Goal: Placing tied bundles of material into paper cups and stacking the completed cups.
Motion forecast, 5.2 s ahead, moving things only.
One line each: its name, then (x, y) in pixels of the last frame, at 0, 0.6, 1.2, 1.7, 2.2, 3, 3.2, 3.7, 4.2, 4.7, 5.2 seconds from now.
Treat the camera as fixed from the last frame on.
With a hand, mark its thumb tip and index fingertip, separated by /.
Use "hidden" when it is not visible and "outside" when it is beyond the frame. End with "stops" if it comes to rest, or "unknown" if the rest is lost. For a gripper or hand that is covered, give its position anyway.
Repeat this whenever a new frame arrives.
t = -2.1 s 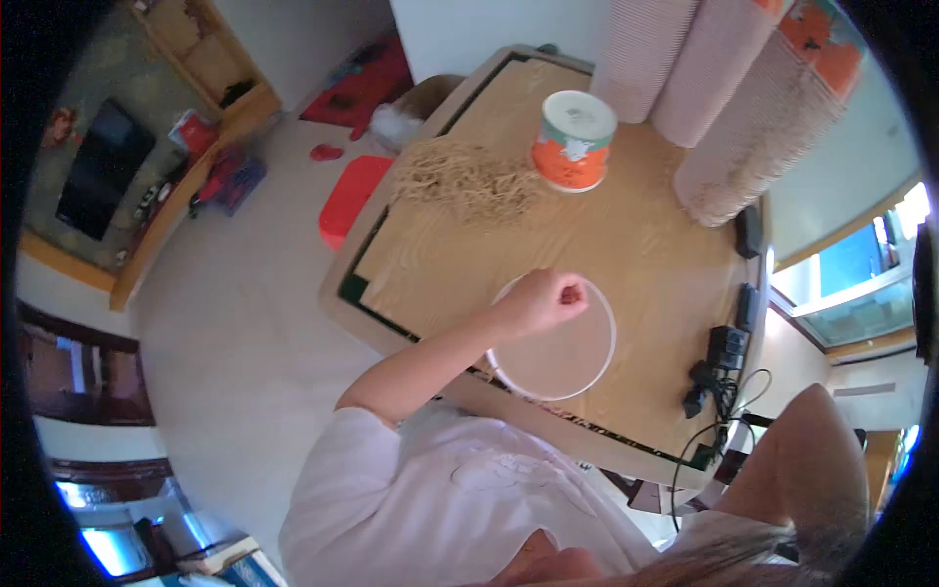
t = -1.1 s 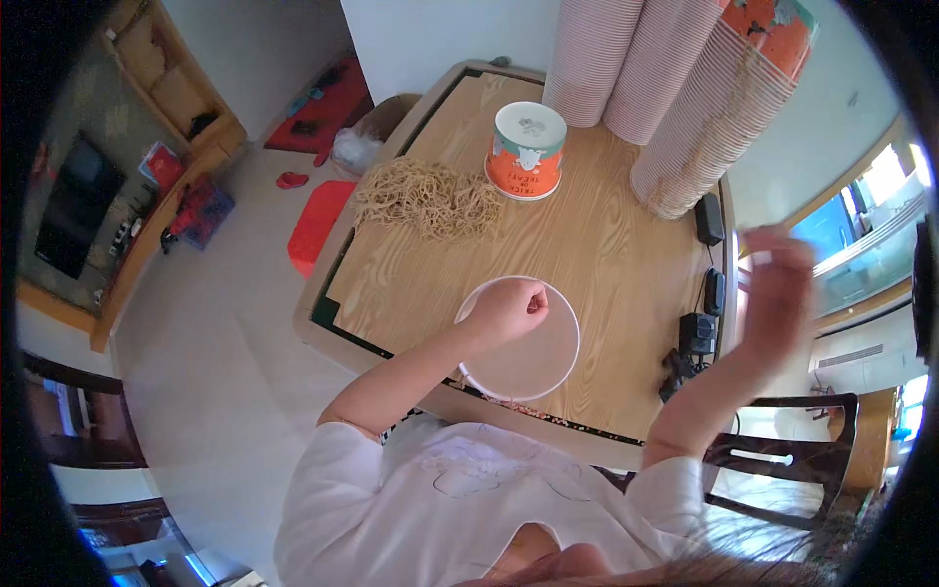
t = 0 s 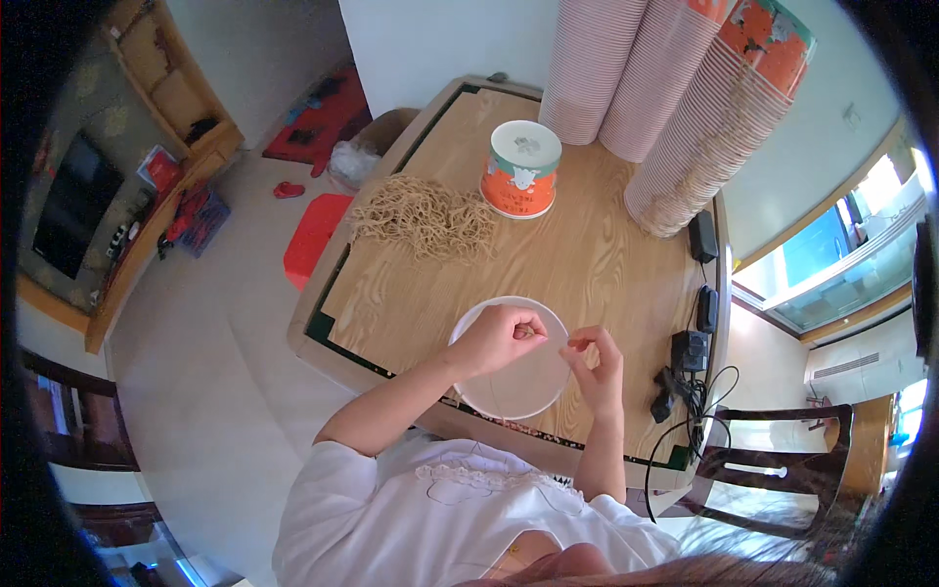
large paper cup with white interior: (511, 370) (509, 368) (510, 367) (511, 367) (507, 369) (503, 378) (510, 390) (518, 407) stops
piece of tan twine: (493, 387) (490, 384) (493, 386) (492, 387) (490, 387) (500, 388) (505, 396) (531, 405) (533, 398) (535, 399) (525, 403)
left hand: (540, 344)/(536, 340) (548, 341)/(547, 336) (538, 326)/(533, 324) (544, 323)/(538, 322) (543, 323)/(541, 313) (535, 332)/(529, 317) (534, 341)/(527, 327) (523, 347)/(524, 340) (540, 345)/(541, 342) stops
right hand: (564, 348)/(572, 342) (570, 337)/(569, 344) (563, 325)/(560, 317) (562, 325)/(557, 320) (562, 328)/(554, 319) (560, 329)/(555, 325) (553, 339)/(548, 337) (555, 342)/(555, 343) (553, 334)/(553, 331) (553, 331)/(553, 329) (552, 342)/(551, 345)

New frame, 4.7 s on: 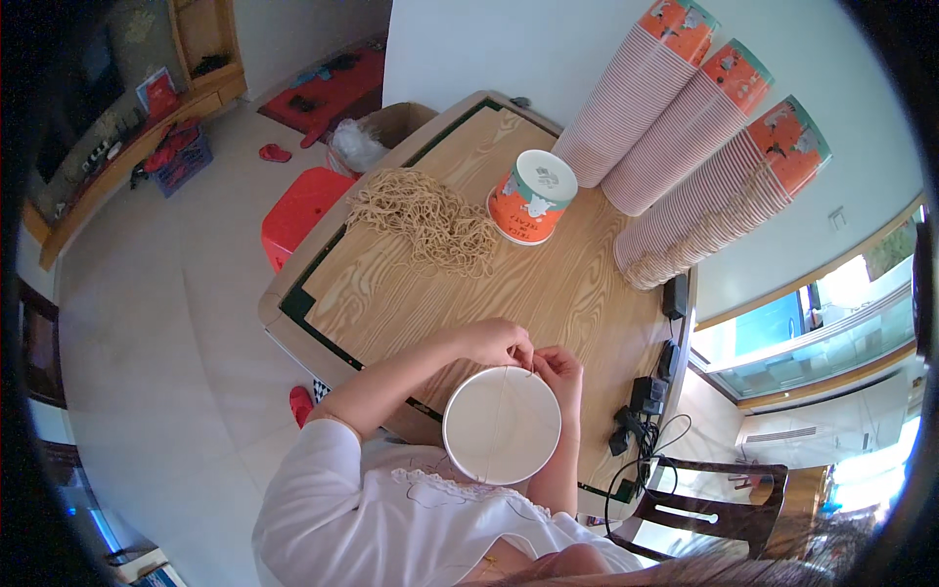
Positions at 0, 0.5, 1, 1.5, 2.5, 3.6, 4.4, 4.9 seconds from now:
right hand: (535, 356)/(535, 355) (535, 367)/(534, 370) (536, 371)/(536, 374) (533, 373)/(532, 376) (535, 376)/(534, 378) (533, 371)/(535, 367) (535, 366)/(532, 352) (531, 371)/(534, 371)

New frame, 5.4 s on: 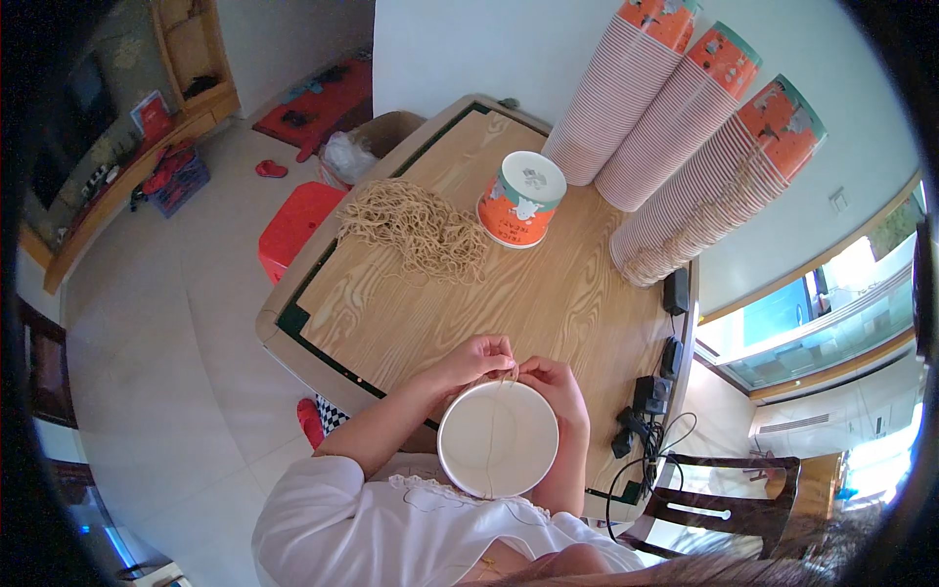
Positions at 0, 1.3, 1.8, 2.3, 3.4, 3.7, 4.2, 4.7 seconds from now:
left hand: (514, 364)/(509, 366) (503, 364)/(504, 359) (511, 356)/(516, 364) (508, 366)/(513, 363) (500, 359)/(503, 358) (499, 363)/(503, 359) (495, 356)/(498, 355) (496, 350)/(499, 350)
right hand: (519, 376)/(518, 377) (514, 366)/(512, 368) (520, 372)/(517, 373) (523, 372)/(525, 372) (509, 394)/(510, 358) (517, 370)/(518, 354) (520, 365)/(521, 357) (501, 390)/(498, 371)

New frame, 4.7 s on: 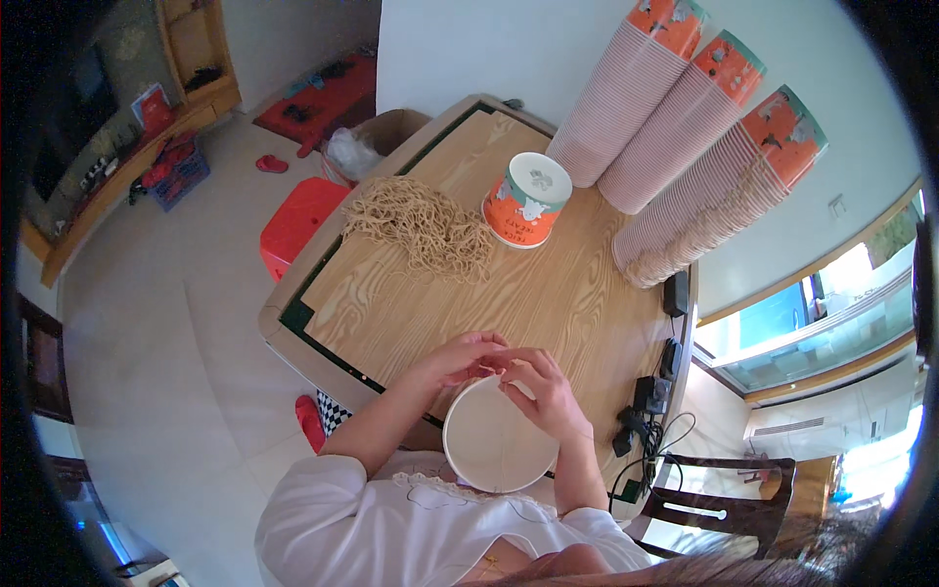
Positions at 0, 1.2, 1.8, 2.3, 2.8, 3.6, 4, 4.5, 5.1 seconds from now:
piece of tan twine: (511, 424) (521, 420) (521, 419) (517, 420) (518, 420) (517, 417) (526, 415) stops
left hand: (502, 349)/(505, 349) (520, 373)/(523, 364) (520, 371)/(525, 367) (521, 367)/(523, 370) (526, 372)/(527, 376) (525, 363)/(528, 355) (524, 373)/(526, 358) (521, 368)/(524, 351) (522, 365)/(525, 346)
right hand: (508, 389)/(506, 370) (529, 365)/(532, 358) (532, 365)/(533, 359) (539, 372)/(544, 362) (530, 356)/(535, 350) (526, 365)/(536, 353) (541, 361)/(545, 348) (536, 370)/(536, 363) (535, 367)/(532, 355)

